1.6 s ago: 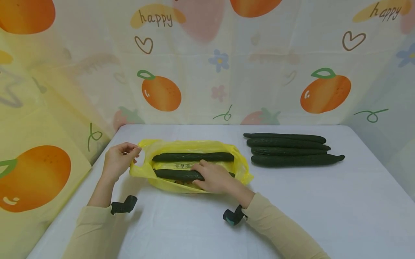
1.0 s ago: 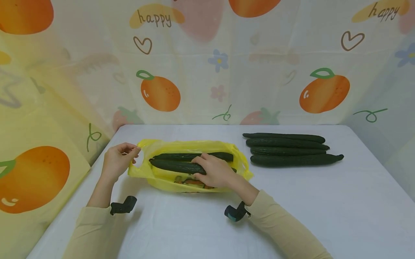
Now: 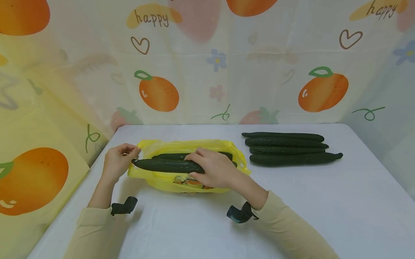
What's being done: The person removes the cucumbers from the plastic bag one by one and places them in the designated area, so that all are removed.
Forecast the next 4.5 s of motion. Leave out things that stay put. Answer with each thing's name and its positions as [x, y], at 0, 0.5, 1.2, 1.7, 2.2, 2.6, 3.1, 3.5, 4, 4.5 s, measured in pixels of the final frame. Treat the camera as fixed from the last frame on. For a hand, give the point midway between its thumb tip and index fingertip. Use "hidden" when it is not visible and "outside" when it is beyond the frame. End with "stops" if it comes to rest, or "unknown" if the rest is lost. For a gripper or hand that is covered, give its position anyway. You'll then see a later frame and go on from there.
dark green cucumber: [185, 166] [195, 162] [224, 159] [247, 154] [270, 151] [284, 150] [292, 156] [295, 164] [295, 168] [295, 169]
right hand: [184, 168] [196, 166] [224, 161] [244, 156] [265, 153] [279, 153] [288, 159] [292, 166] [293, 169] [292, 170]

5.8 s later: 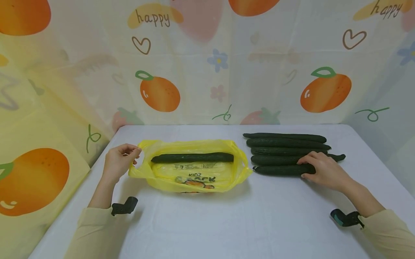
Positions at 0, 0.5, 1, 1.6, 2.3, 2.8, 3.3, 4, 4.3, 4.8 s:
right hand: [295, 170] [296, 171] [301, 171] [301, 172] [301, 169] [294, 162] [282, 156] [262, 151] [251, 148] [228, 150]

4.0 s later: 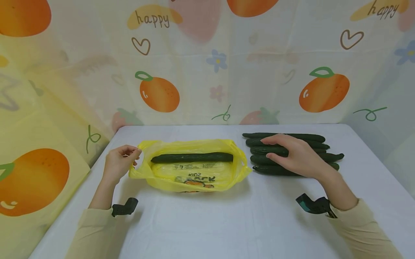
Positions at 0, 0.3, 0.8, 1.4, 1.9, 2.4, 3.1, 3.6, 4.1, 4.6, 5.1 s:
right hand: [261, 150] [250, 147] [227, 149] [202, 149] [188, 150] [184, 151] [188, 154] stops

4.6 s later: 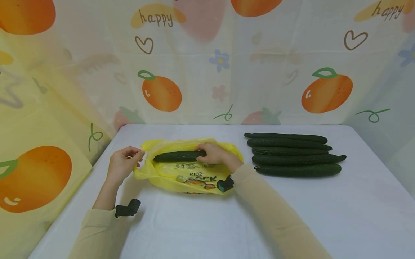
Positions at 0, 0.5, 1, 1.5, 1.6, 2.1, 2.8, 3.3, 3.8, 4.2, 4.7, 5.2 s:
dark green cucumber: [194, 156] [194, 156] [194, 156] [193, 156] [193, 156] [193, 156] [190, 153] [187, 153] [182, 150] [180, 150] [189, 148] [216, 147]
right hand: [191, 154] [191, 155] [190, 155] [190, 154] [191, 155] [192, 155] [192, 153] [188, 153] [185, 151] [184, 151] [197, 150] [221, 150]

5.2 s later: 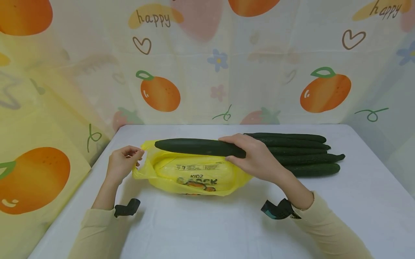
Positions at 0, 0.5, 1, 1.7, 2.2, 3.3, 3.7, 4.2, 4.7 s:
dark green cucumber: [213, 147] [240, 152] [263, 151] [294, 158] [305, 165] [307, 176] [305, 177] [304, 179] [303, 180]
right hand: [219, 150] [242, 154] [264, 154] [295, 162] [309, 167] [302, 175] [301, 178] stops

